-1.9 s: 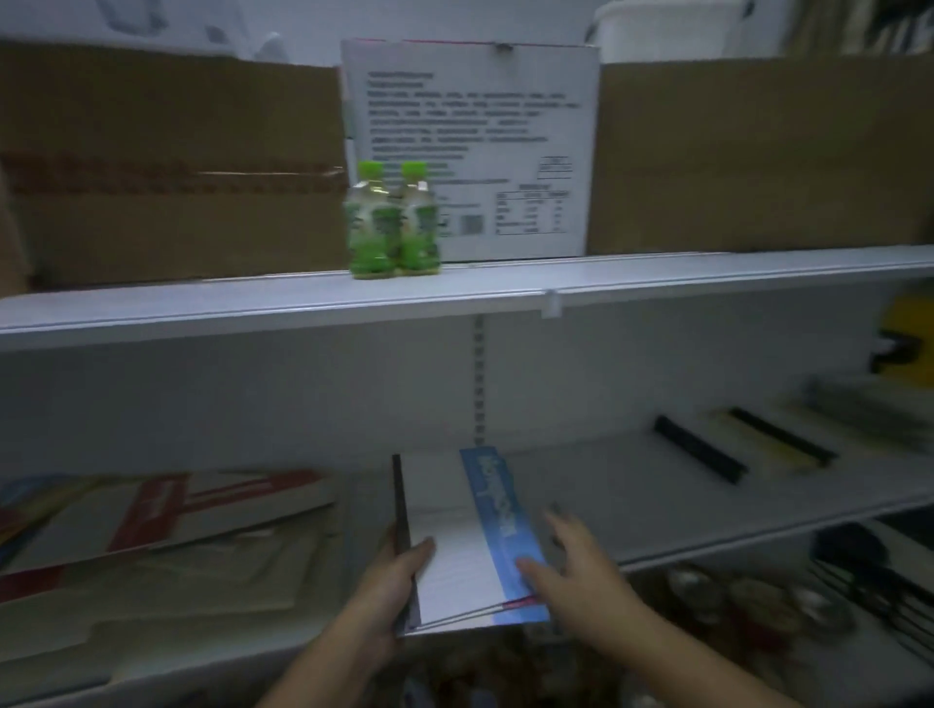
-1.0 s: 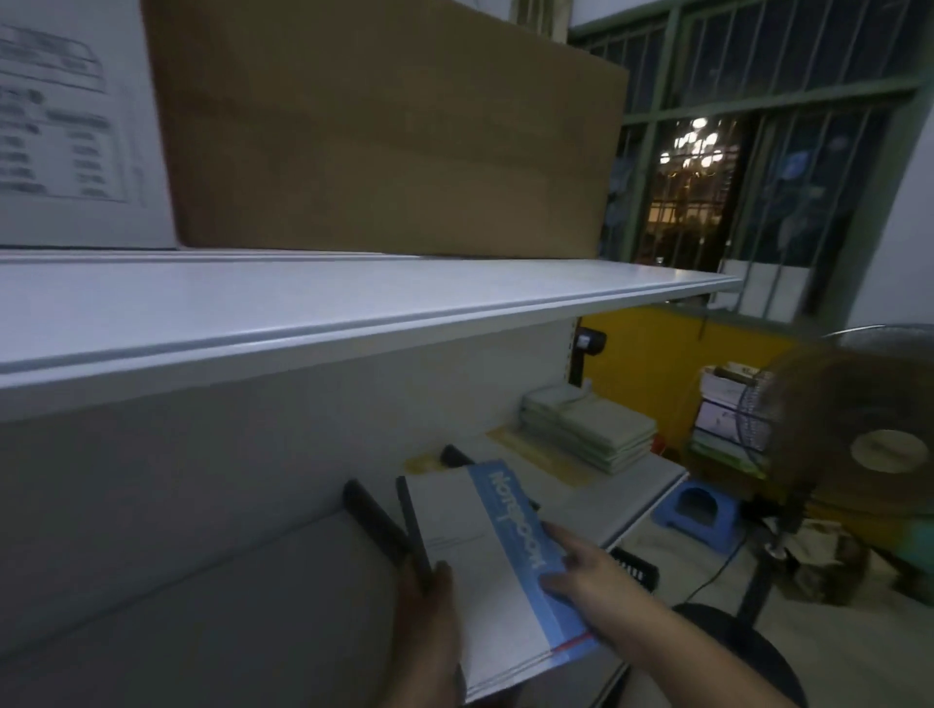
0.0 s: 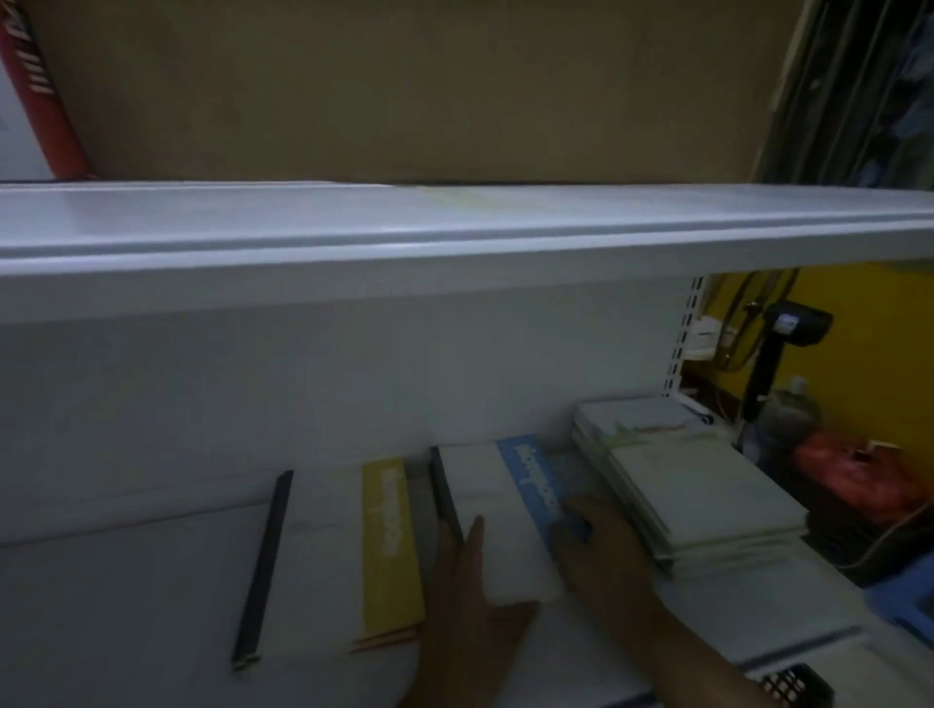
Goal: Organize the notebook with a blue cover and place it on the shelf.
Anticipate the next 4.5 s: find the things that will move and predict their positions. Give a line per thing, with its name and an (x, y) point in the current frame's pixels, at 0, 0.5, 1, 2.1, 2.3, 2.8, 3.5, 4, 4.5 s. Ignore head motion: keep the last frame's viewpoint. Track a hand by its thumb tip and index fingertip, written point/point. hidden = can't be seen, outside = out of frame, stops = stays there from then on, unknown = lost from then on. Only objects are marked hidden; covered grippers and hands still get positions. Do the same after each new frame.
stack of blue-striped notebooks: (505, 514) (501, 513) (528, 506) stops
left hand: (547, 592)/(472, 494) (529, 581)/(480, 504) outside/(36, 548) unknown
right hand: (556, 526)/(548, 510) (533, 542)/(541, 505) (360, 543)/(399, 484) unknown

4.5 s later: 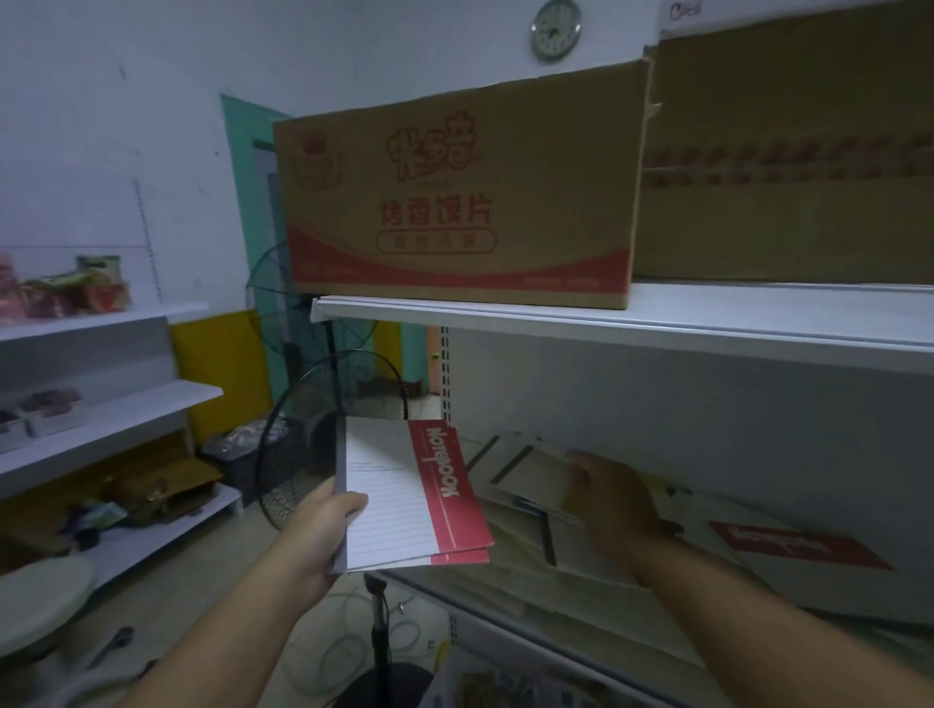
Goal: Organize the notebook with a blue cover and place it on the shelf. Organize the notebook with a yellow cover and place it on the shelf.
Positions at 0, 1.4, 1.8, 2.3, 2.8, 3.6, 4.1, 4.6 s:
stack of blue- and red-striped notebooks: (409, 493) outside outside outside outside outside outside outside

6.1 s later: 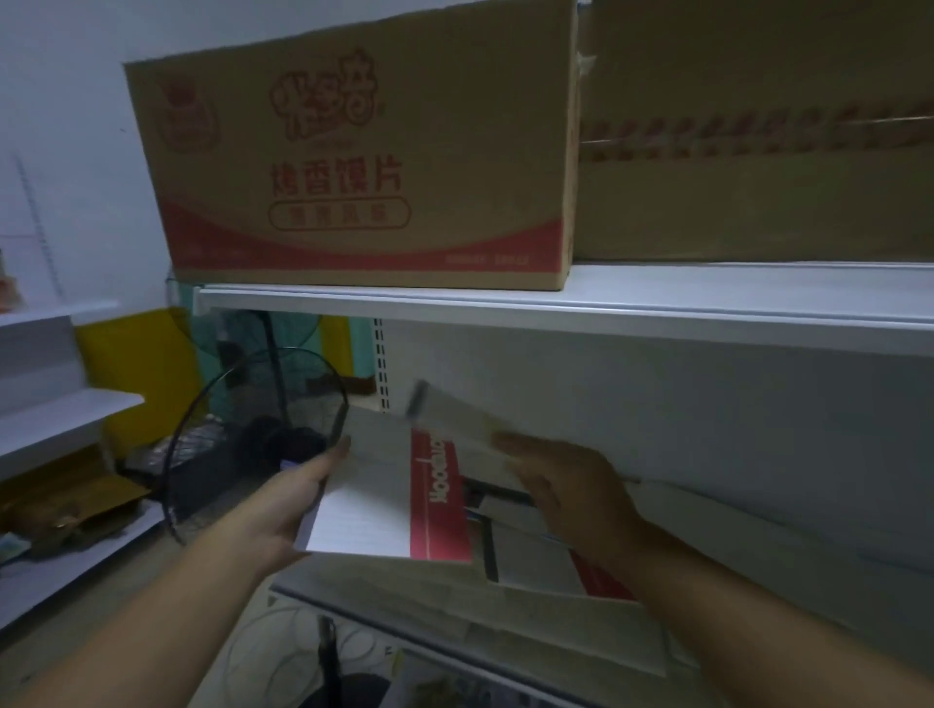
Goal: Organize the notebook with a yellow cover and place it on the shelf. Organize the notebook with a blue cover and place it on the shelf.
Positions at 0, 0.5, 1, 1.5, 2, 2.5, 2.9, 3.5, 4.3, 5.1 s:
stack of yellow-striped notebooks: (387, 486) (378, 501) (451, 476) outside hidden hidden hidden outside hidden hidden
left hand: (360, 439)/(381, 471) (353, 502)/(361, 470) (430, 465)/(400, 417) outside/(886, 637) outside unknown
right hand: (508, 462)/(494, 440) (546, 500)/(569, 518) (545, 422)/(554, 433) outside unknown

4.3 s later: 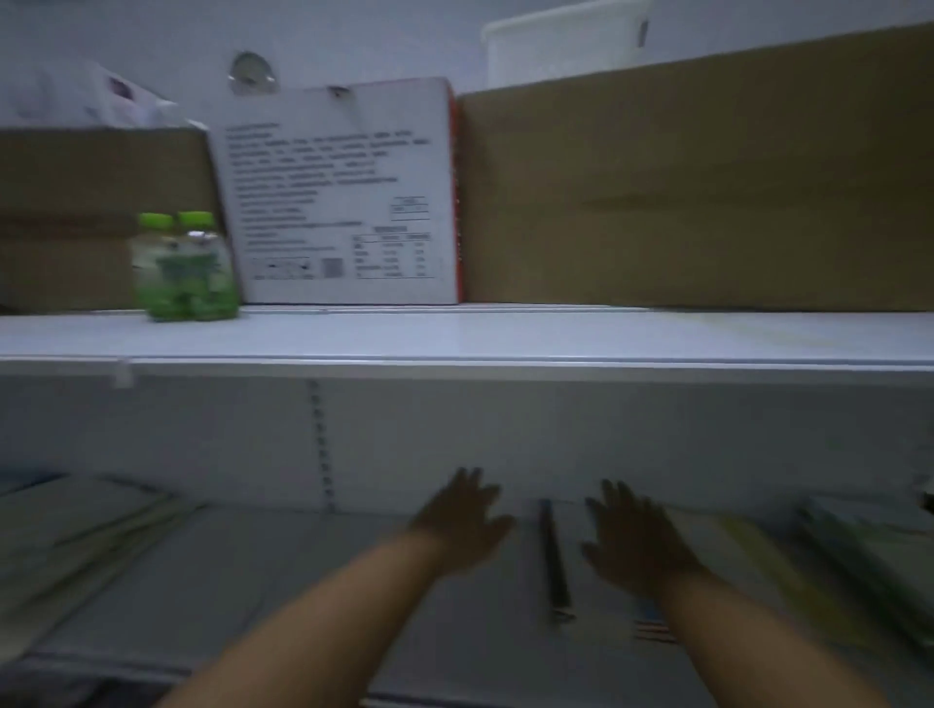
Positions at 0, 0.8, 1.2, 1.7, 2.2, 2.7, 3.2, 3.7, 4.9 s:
stack of blue-striped notebooks: hidden outside outside outside outside outside outside outside (375, 707)
left hand: (507, 503)/(495, 467) outside outside outside outside outside outside outside (374, 649)/(392, 638)
right hand: (586, 537)/(595, 497) outside outside outside outside outside outside outside outside/(459, 690)

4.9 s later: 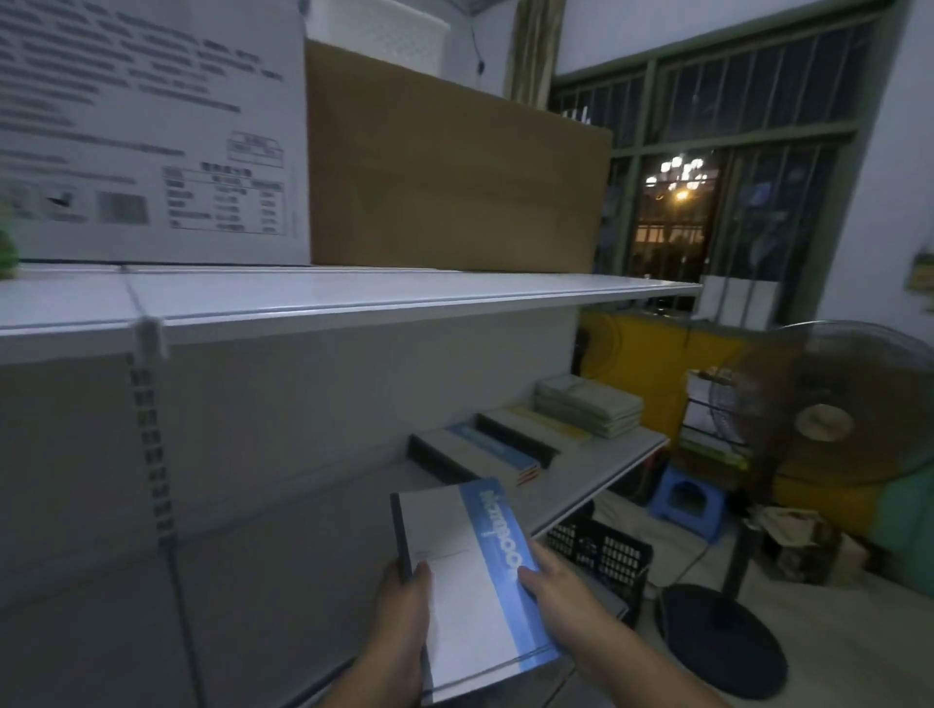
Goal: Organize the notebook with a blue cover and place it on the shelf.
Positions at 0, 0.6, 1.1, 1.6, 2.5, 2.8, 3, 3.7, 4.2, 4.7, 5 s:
stack of blue-striped notebooks: (470, 584) (495, 463) (476, 455) (482, 450) hidden hidden hidden hidden hidden hidden hidden
left hand: (423, 567)/(426, 554) (468, 473)/(477, 468) (450, 456)/(446, 463) (453, 457)/(461, 472) unknown
right hand: (515, 566)/(502, 541) (534, 447)/(526, 438) (501, 446)/(493, 434) (507, 472)/(506, 474) outside unknown

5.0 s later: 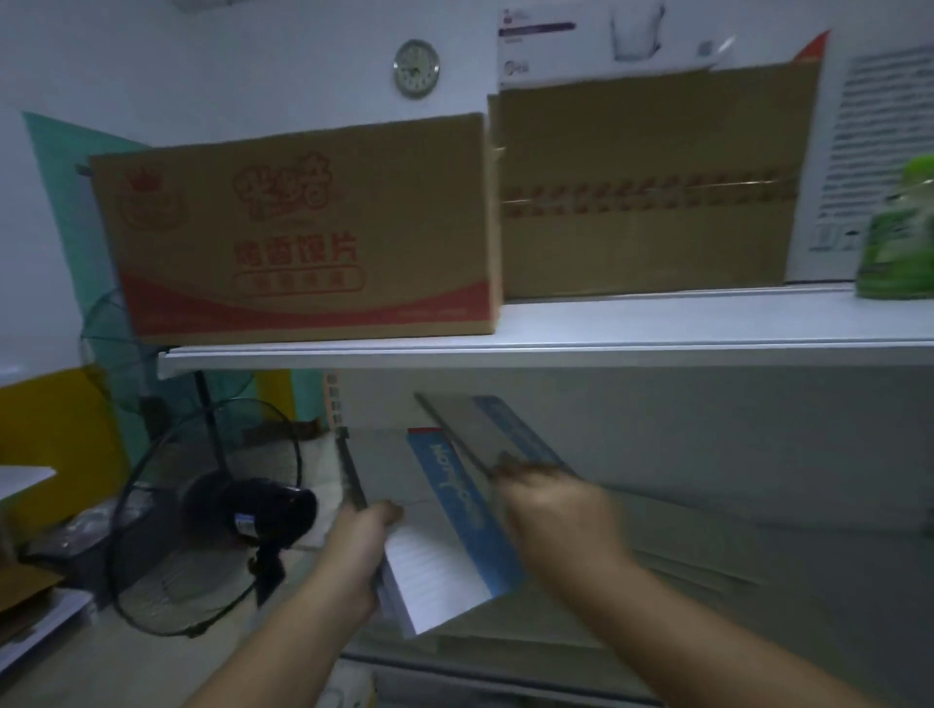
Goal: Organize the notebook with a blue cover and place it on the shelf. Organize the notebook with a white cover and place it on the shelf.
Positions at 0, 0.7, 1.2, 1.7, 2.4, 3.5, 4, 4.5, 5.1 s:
stack of blue- and red-striped notebooks: (428, 523) outside outside outside outside hidden hidden hidden hidden
stack of white notebooks: hidden hidden hidden hidden hidden (836, 546) (677, 520) (497, 508) (358, 597)
white notebook: hidden hidden hidden hidden hidden (472, 496) (472, 496) (447, 494) (419, 492)
left hand: (401, 503)/(404, 489) outside outside outside outside outside (644, 560)/(614, 544) (454, 503)/(444, 475) (330, 573)/(329, 537)
right hand: (523, 507)/(502, 487) outside outside outside outside outside/(874, 675) (688, 555)/(670, 546) (532, 495)/(518, 500) (472, 493)/(464, 488)

